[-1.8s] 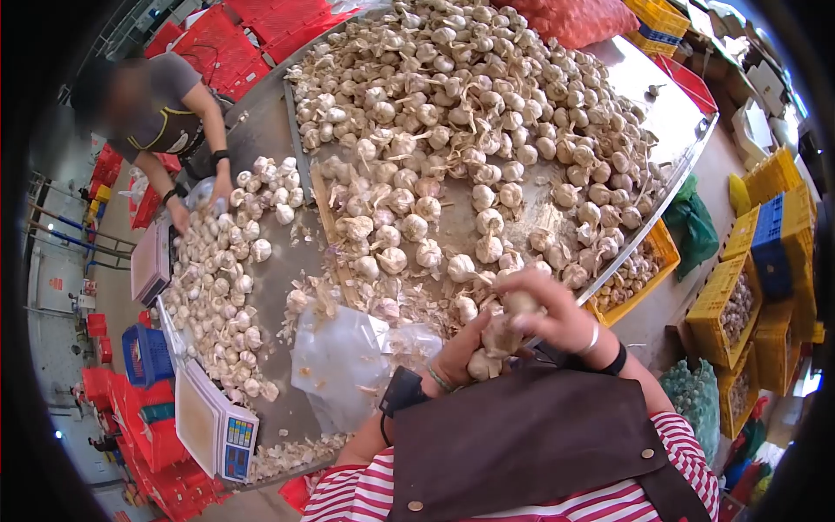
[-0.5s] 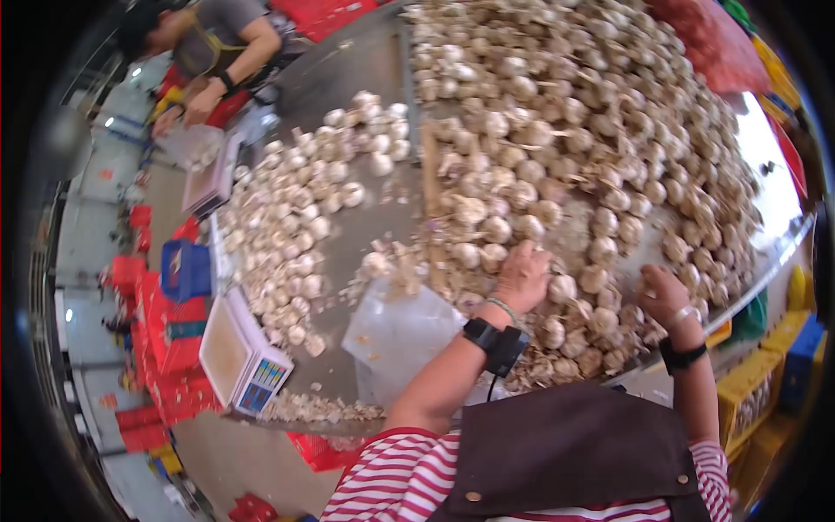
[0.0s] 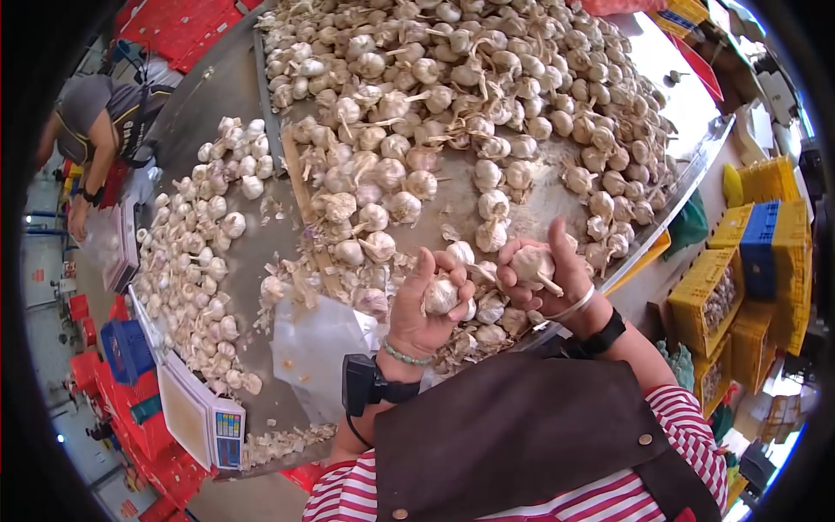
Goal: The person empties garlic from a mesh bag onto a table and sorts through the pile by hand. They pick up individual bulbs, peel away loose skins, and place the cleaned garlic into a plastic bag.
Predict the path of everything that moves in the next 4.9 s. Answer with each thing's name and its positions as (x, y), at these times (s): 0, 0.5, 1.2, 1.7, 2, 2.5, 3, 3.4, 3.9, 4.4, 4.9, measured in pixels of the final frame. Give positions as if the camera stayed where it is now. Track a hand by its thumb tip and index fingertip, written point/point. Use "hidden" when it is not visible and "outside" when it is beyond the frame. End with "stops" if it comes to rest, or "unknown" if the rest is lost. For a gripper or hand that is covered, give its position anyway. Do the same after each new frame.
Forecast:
garlic bulb: (532, 266) (472, 336) hidden hidden hidden hidden hidden hidden hidden hidden hidden
garlic bulb: (378, 245) (378, 245) (372, 241) (400, 264) (452, 314) (300, 280) hidden hidden hidden hidden hidden
garlic bulb: (493, 205) (493, 205) (490, 197) (540, 234) (539, 264) (288, 249) hidden hidden hidden hidden hidden
garlic bulb: (459, 254) (459, 254) (459, 254) (459, 254) (459, 254) (459, 254) (445, 257) (430, 260) (407, 301) (426, 308) (466, 332)
garlic bulb: hidden hidden hidden hidden hidden hidden hidden (589, 161) (522, 172) (537, 181) (528, 258)
left hand: (411, 247)/(445, 262) (453, 284)/(490, 272) (395, 256)/(383, 232) (363, 241)/(400, 231) (427, 263)/(470, 287) (265, 249)/(290, 234) (464, 270)/(472, 251) (426, 250)/(436, 243) (406, 266)/(422, 287) (410, 270)/(444, 291) (431, 272)/(502, 275)
right hand: (562, 213)/(511, 254) (485, 345)/(465, 268) (478, 213)/(488, 188) (580, 185)/(519, 204) (546, 226)/(516, 254) (542, 227)/(545, 184) (574, 177)/(579, 170) (585, 158)/(573, 143) (519, 187)/(514, 159) (533, 183)/(516, 171) (544, 254)/(509, 242)

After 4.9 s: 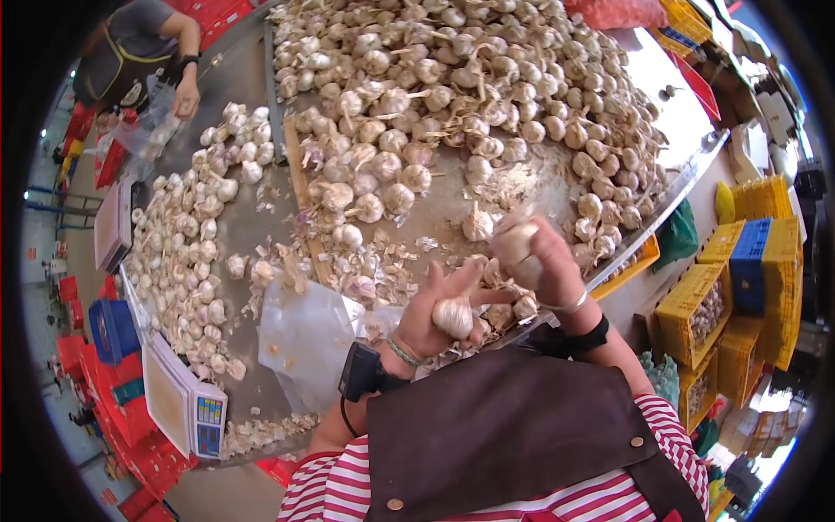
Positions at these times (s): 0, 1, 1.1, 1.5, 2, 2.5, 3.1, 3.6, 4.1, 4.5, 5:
garlic bulb: (453, 316) (259, 211) (253, 197) (253, 197) (253, 197) (253, 197) (253, 197) (253, 197) (253, 197) (253, 197) hidden
garlic bulb: hidden (453, 294) (453, 294) (438, 286) (443, 298) (336, 271) hidden hidden hidden hidden hidden
garlic bulb: hidden (554, 245) (554, 246) (559, 240) (547, 253) (319, 238) hidden hidden hidden hidden hidden
garlic bulb: hidden hidden hidden hidden hidden (484, 294) (483, 297) (471, 284) (479, 322) hidden hidden
garlic bulb: hidden hidden hidden hidden hidden (538, 255) (531, 258) (557, 238) (492, 290) hidden hidden
garlic bulb: hidden hidden hidden hidden hidden (504, 269) (504, 269) (504, 269) (504, 269) (504, 269) (559, 233)
left hand: (420, 256)/(489, 264) (296, 244)/(295, 227) (414, 281)/(410, 256) (443, 292)/(440, 269) (403, 245)/(452, 282) (304, 237)/(334, 224) (485, 310)/(476, 280) (435, 244)/(475, 268) (459, 252)/(505, 277) (217, 233)/(219, 221) (484, 279)/(492, 253)
right hand: (530, 239)/(497, 229) (570, 257)/(568, 236) (562, 254)/(554, 231) (555, 249)/(551, 229) (569, 216)/(526, 255) (540, 246)/(537, 218) (544, 260)/(531, 241) (592, 223)/(533, 233) (492, 320)/(488, 259) (520, 274)/(514, 243) (575, 235)/(553, 214)

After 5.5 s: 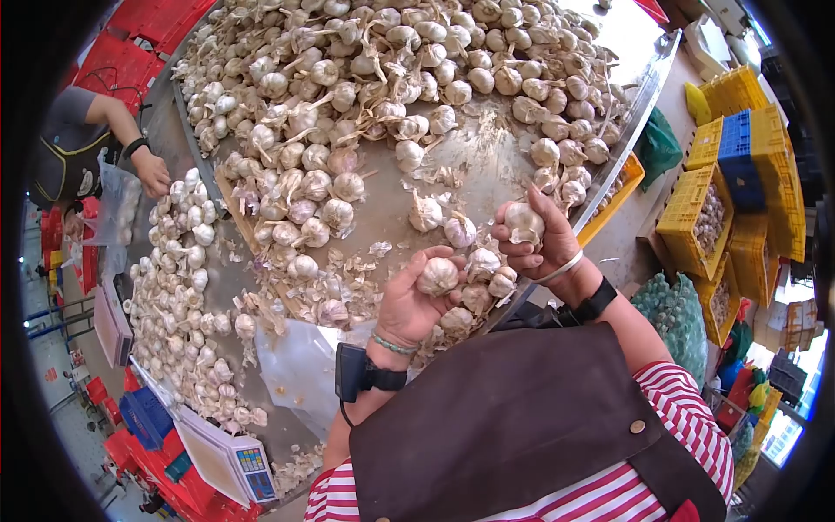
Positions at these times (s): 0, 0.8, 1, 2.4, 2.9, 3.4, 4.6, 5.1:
garlic bulb: (438, 275) (370, 317) (240, 305) hidden hidden hidden hidden hidden
garlic bulb: (523, 223) (361, 271) (219, 285) hidden hidden hidden hidden hidden
garlic bulb: hidden hidden (482, 262) (378, 271) (361, 291) (484, 248) hidden hidden
garlic bulb: hidden hidden hidden (545, 149) (521, 148) (510, 291) hidden hidden
garlic bulb: hidden hidden hidden hidden hidden hidden (554, 259) (464, 318)
garlic bulb: (459, 231) (459, 231) (459, 231) (459, 231) (459, 231) hidden (461, 247) (447, 356)
left hand: (417, 253)/(446, 249) (330, 269)/(369, 250) (220, 300)/(220, 286) (336, 268)/(382, 245) (330, 280)/(362, 275) (496, 271)/(468, 239) (457, 261)/(470, 239) (428, 295)/(466, 286)
right hand: (534, 183)/(504, 216) (470, 261)/(463, 235) (500, 285)/(508, 262) (548, 154)/(547, 141) (519, 148)/(519, 145) (513, 252)/(467, 257) (561, 273)/(533, 234) (462, 347)/(443, 269)

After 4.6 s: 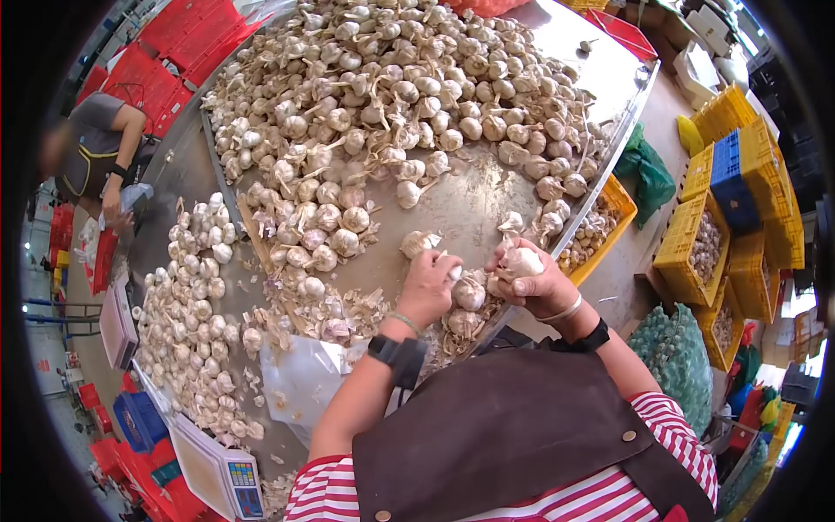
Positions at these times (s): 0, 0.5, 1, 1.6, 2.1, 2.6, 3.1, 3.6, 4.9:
garlic bulb: (522, 265) (446, 319) hidden hidden hidden hidden hidden hidden hidden
garlic bulb: (450, 271) (433, 358) hidden hidden hidden hidden hidden hidden hidden
garlic bulb: (417, 244) (417, 244) (417, 244) (390, 277) (389, 329) (414, 345) (411, 355) hidden hidden
garlic bulb: hidden hidden hidden (503, 218) (463, 257) (424, 293) (408, 306) hidden hidden
garlic bulb: hidden hidden hidden hidden hidden (447, 286) (430, 332) hidden hidden
garlic bulb: hidden hidden hidden hidden hidden hidden hidden (460, 324) (236, 319)
garlic bulb: hidden hidden hidden hidden hidden hidden hidden (496, 284) (213, 317)
left hand: (447, 284)/(458, 264) (416, 301)/(451, 298) (313, 255)/(309, 250) (384, 258)/(398, 259) (372, 300)/(389, 309) (396, 295)/(434, 293) (391, 297)/(442, 294) (192, 328)/(199, 315) (203, 316)/(215, 303)
right hand: (526, 274)/(504, 247) (444, 344)/(428, 278) (521, 230)/(506, 211) (511, 206)/(485, 209) (468, 311)/(463, 297) (440, 319)/(414, 274) (418, 316)/(393, 274) (502, 287)/(495, 273) (397, 215)/(373, 180)

